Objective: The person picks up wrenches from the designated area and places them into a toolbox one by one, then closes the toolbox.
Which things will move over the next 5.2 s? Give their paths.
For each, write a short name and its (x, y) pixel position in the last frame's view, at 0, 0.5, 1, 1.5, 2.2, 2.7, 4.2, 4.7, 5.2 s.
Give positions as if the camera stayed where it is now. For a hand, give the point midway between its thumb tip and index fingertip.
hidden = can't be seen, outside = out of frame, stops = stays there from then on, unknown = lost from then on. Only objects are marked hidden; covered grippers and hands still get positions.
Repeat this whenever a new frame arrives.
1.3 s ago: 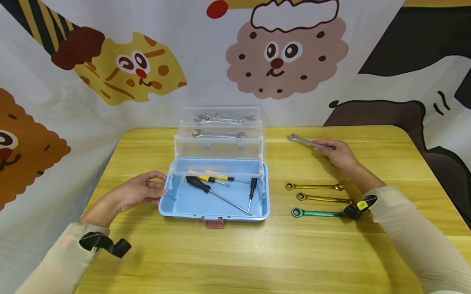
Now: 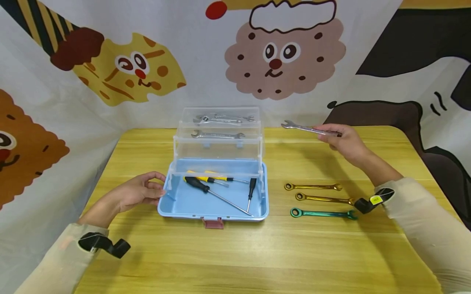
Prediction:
silver open-end wrench: (311, 130) (307, 125) (295, 122) (276, 119) (252, 126) (247, 124) (231, 126) (226, 129) (225, 132)
right hand: (317, 132) (313, 128) (302, 123) (283, 119) (256, 125) (254, 122) (249, 124) (247, 129) (248, 130)

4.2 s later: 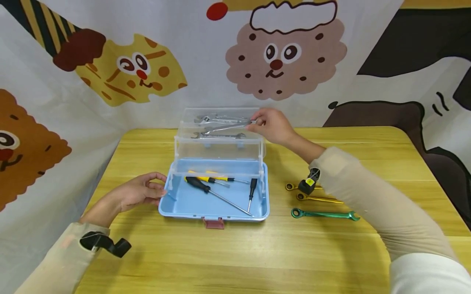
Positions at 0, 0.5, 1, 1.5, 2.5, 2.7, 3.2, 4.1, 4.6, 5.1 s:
right hand: (250, 124) (248, 129) (248, 130) (248, 129) (270, 137) (278, 141) (299, 155) (328, 180) (334, 188) (334, 191)

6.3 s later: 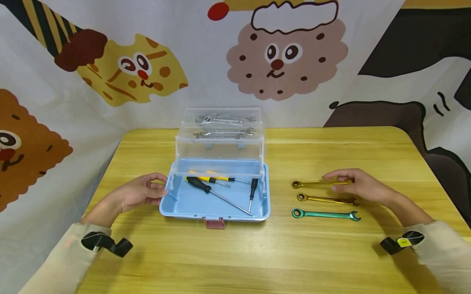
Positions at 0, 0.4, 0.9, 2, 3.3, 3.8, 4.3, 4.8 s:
gold ratchet wrench: (322, 183) (324, 182) (325, 175) (298, 159) (236, 155) (230, 152) (225, 148) (222, 149)
right hand: (330, 183) (331, 183) (332, 176) (307, 160) (241, 156) (237, 153) (242, 150) (241, 155)

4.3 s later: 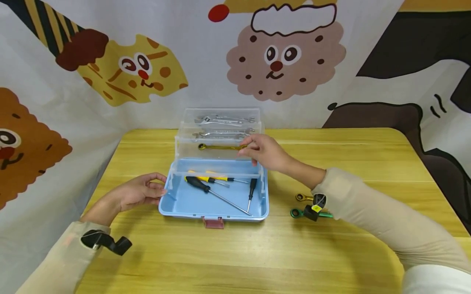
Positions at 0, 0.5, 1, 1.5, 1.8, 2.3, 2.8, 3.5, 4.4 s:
gold ratchet wrench: (307, 198) (307, 198) (307, 198) (307, 198) (307, 198) (307, 198) (307, 198) (307, 198) (323, 198)
right hand: (241, 150) (240, 155) (242, 156) (248, 161) (259, 169) (280, 180) (311, 178) (328, 194) (348, 206)

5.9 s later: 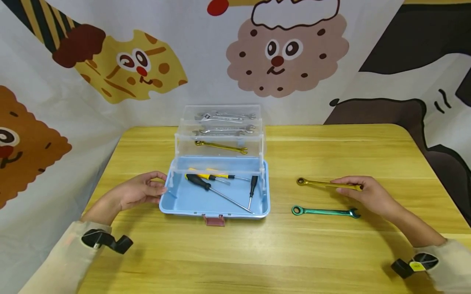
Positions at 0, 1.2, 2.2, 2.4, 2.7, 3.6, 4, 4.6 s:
gold ratchet wrench: (330, 185) (325, 169) (289, 152) (281, 150) (264, 145) (224, 153) (217, 151) (209, 152)
right hand: (338, 187) (333, 171) (297, 153) (288, 152) (270, 147) (229, 152) (233, 149) (231, 155)

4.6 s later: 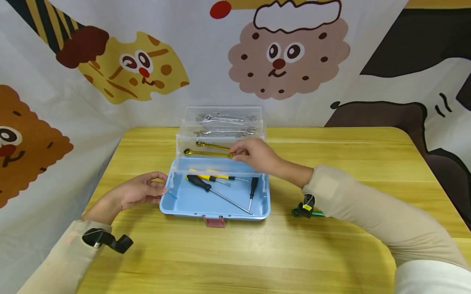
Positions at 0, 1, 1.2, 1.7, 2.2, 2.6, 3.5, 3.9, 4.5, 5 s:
green ratchet wrench: (321, 214) (321, 214) (321, 214) (321, 214) (321, 214) (321, 214) (321, 214) (326, 214) (324, 209) (325, 205)
right hand: (232, 156) (234, 158) (237, 163) (249, 184) (267, 189) (286, 197) (326, 205) (338, 215) (341, 212) (337, 203)

